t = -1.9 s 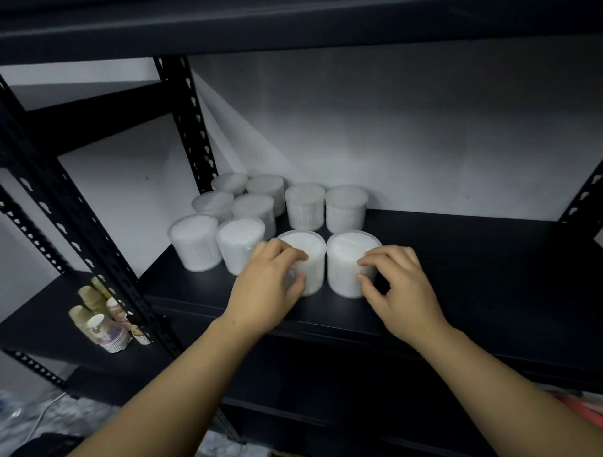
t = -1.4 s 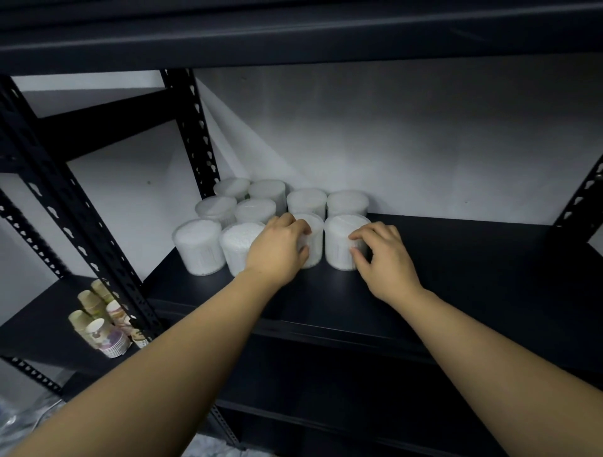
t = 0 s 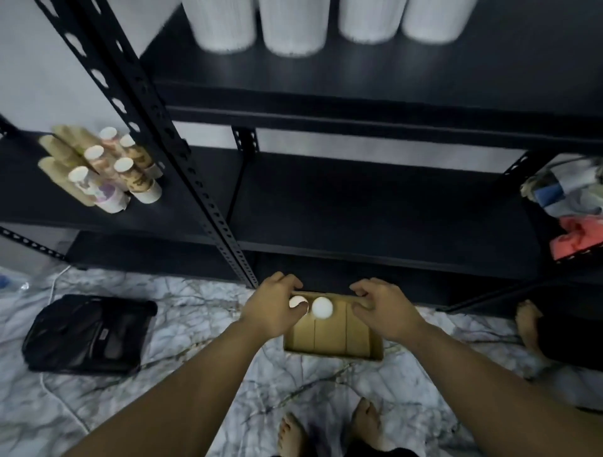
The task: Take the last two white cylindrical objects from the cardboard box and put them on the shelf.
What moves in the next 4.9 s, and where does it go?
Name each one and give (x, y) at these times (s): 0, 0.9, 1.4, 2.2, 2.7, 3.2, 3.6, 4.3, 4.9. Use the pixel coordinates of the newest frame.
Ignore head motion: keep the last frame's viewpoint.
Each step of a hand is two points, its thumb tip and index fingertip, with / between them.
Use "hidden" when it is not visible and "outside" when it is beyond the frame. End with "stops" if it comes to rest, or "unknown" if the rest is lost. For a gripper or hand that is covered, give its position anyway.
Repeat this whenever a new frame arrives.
white cotton swab tub: (298, 304) (302, 306) (305, 314) (324, 341) (355, 274) (456, 64) (465, 2) outside outside
white cotton swab tub: (322, 307) (320, 306) (324, 313) (379, 338) (467, 276) outside outside outside outside
left hand: (307, 304)/(302, 286) (306, 317)/(299, 297) (311, 324)/(304, 307) (329, 355)/(326, 317) (355, 284)/(357, 235) (460, 81)/(456, 5) (473, 22)/outside (493, 9)/outside (462, 11)/outside
right hand: (353, 306)/(351, 290) (315, 317)/(320, 300) (321, 321)/(324, 304) (378, 349)/(371, 317) (451, 281)/(455, 229) (566, 97)/(602, 24) (554, 25)/outside (540, 6)/outside (548, 24)/outside

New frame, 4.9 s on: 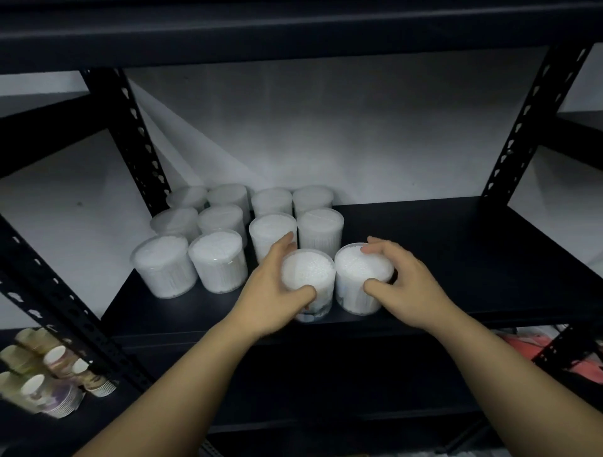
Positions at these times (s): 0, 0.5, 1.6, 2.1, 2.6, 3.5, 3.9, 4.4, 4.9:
white cotton swab tub: (308, 284) (310, 282) (306, 279) (335, 272) (415, 242) (456, 196) (464, 190) stops
white cotton swab tub: (362, 278) (364, 280) (362, 277) (388, 271) (462, 242) (485, 193) (491, 189) stops
left hand: (311, 292)/(294, 233) (320, 287)/(307, 249) (319, 286)/(310, 256) (346, 279)/(337, 256) (427, 244)/(408, 225) (468, 195)/(447, 183) (473, 188)/(453, 177) (479, 187)/(454, 177) (470, 189)/(457, 179)
right hand: (365, 286)/(361, 250) (370, 285)/(363, 236) (366, 291)/(366, 255) (390, 279)/(389, 253) (455, 245)/(454, 225) (475, 187)/(485, 180) (485, 185)/(494, 178) stops

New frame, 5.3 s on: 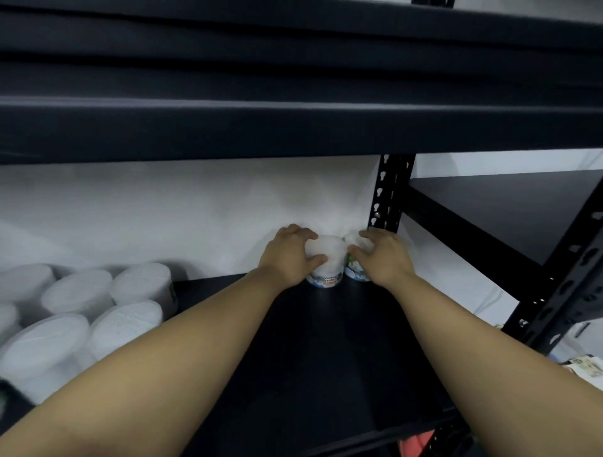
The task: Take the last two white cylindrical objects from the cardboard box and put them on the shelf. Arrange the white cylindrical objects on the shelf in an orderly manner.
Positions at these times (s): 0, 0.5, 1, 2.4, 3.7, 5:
white cotton swab tub: (49, 358) (49, 358) (67, 359) (130, 389) (151, 380) (346, 294)
white cotton swab tub: (126, 329) (126, 329) (126, 348) (206, 374) (223, 367) (385, 287)
left hand: (324, 257)/(314, 236) (157, 296)/(154, 272) (56, 374)/(63, 338) (110, 422)/(136, 375) (136, 404)/(154, 369) (351, 300)/(355, 278)
right hand: (349, 248)/(360, 236) (184, 294)/(186, 278) (103, 344)/(116, 325) (187, 417)/(204, 360) (217, 396)/(213, 357) (381, 281)/(389, 277)

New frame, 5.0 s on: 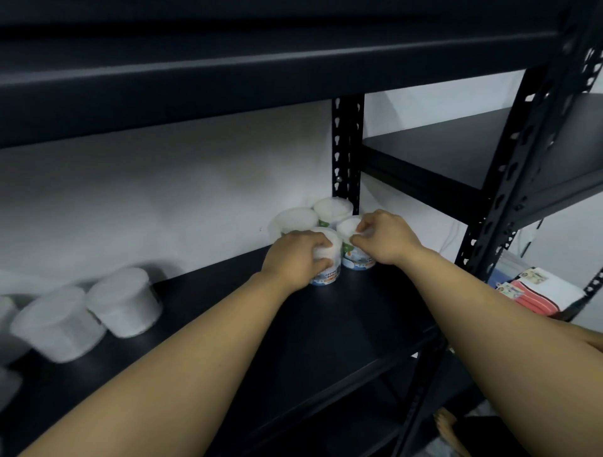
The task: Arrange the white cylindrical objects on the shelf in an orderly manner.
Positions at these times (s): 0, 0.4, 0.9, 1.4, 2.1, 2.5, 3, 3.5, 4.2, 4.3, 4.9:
white cotton swab tub: (58, 324) (58, 324) (58, 324) (58, 324) (60, 324) (85, 344) (107, 376) (117, 373) (113, 377) (116, 376) (130, 369)
white cotton swab tub: (124, 302) (124, 302) (124, 302) (124, 302) (120, 304) (146, 322) (166, 354) (170, 351) (173, 353) (176, 354) (187, 350)
left hand: (329, 260)/(328, 240) (332, 260)/(332, 239) (332, 260)/(331, 237) (258, 268)/(249, 241) (86, 352)/(48, 307) (100, 380)/(76, 328) (107, 408)/(86, 366) (125, 381)/(102, 354) (114, 393)/(103, 359) (114, 395)/(107, 357) (127, 390)/(123, 346)
right hand: (352, 237)/(359, 232) (355, 235)/(359, 230) (354, 235)/(361, 229) (289, 240)/(289, 233) (114, 326)/(110, 291) (133, 347)/(137, 316) (163, 387)/(153, 342) (142, 389)/(156, 341) (122, 388)/(152, 343) (142, 380)/(154, 347) (158, 380)/(163, 339)

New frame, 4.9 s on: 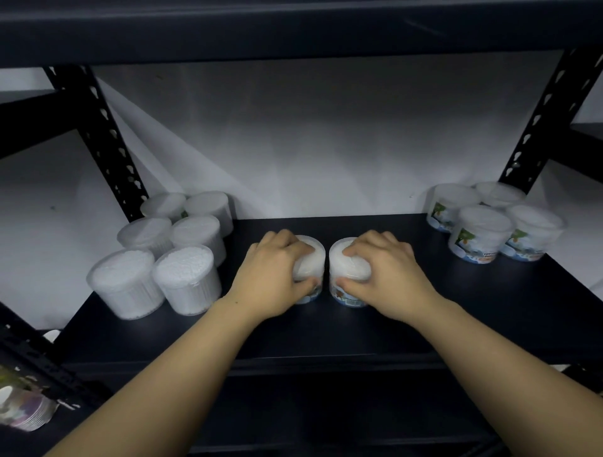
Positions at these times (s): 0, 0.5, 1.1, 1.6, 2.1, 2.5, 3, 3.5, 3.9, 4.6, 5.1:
white cotton swab tub: (305, 269) (307, 272) (335, 281) (423, 281) (508, 279) (517, 272) (516, 271) (500, 271) stops
white cotton swab tub: (351, 271) (357, 276) (389, 280) (490, 285) (573, 281) (575, 271) stops
left hand: (315, 281)/(311, 249) (319, 282)/(310, 252) (339, 296)/(343, 270) (433, 294)/(436, 265) (527, 290)/(526, 260) (537, 280)/(535, 252) (544, 277)/(531, 243) (498, 234)/(492, 223) (498, 238)/(491, 222) (479, 202)/(459, 195) (475, 206)/(456, 197)
right hand: (338, 282)/(343, 254) (347, 286)/(349, 260) (394, 294)/(388, 272) (485, 290)/(485, 272) (560, 274)/(567, 264) (566, 261)/(567, 252) (563, 253)/(562, 244) (540, 229)/(533, 226) (543, 232)/(530, 222) (507, 203)/(502, 204) (506, 198)/(498, 206)

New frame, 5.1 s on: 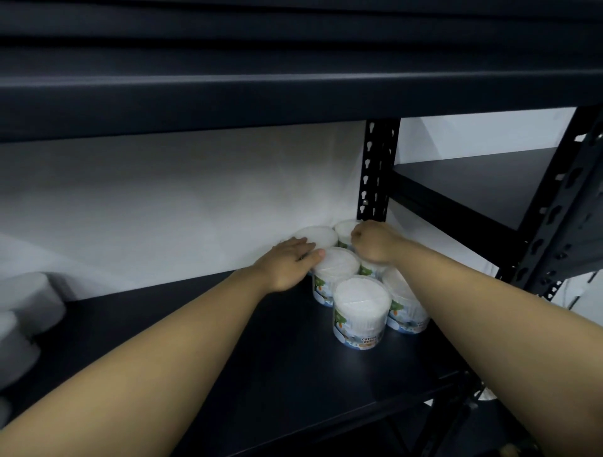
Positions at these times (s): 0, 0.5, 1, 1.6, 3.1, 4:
white cotton swab tub: outside outside outside outside (87, 378) (86, 374)
white cotton swab tub: outside outside outside outside (134, 377) (134, 375)
left hand: (321, 252)/(313, 242) (222, 284)/(216, 259) outside outside (45, 416)/(76, 367) (55, 416)/(72, 355)
right hand: (356, 237)/(356, 244) (252, 256)/(253, 239) (4, 362)/(7, 338) outside (123, 401)/(141, 368) (134, 402)/(141, 357)

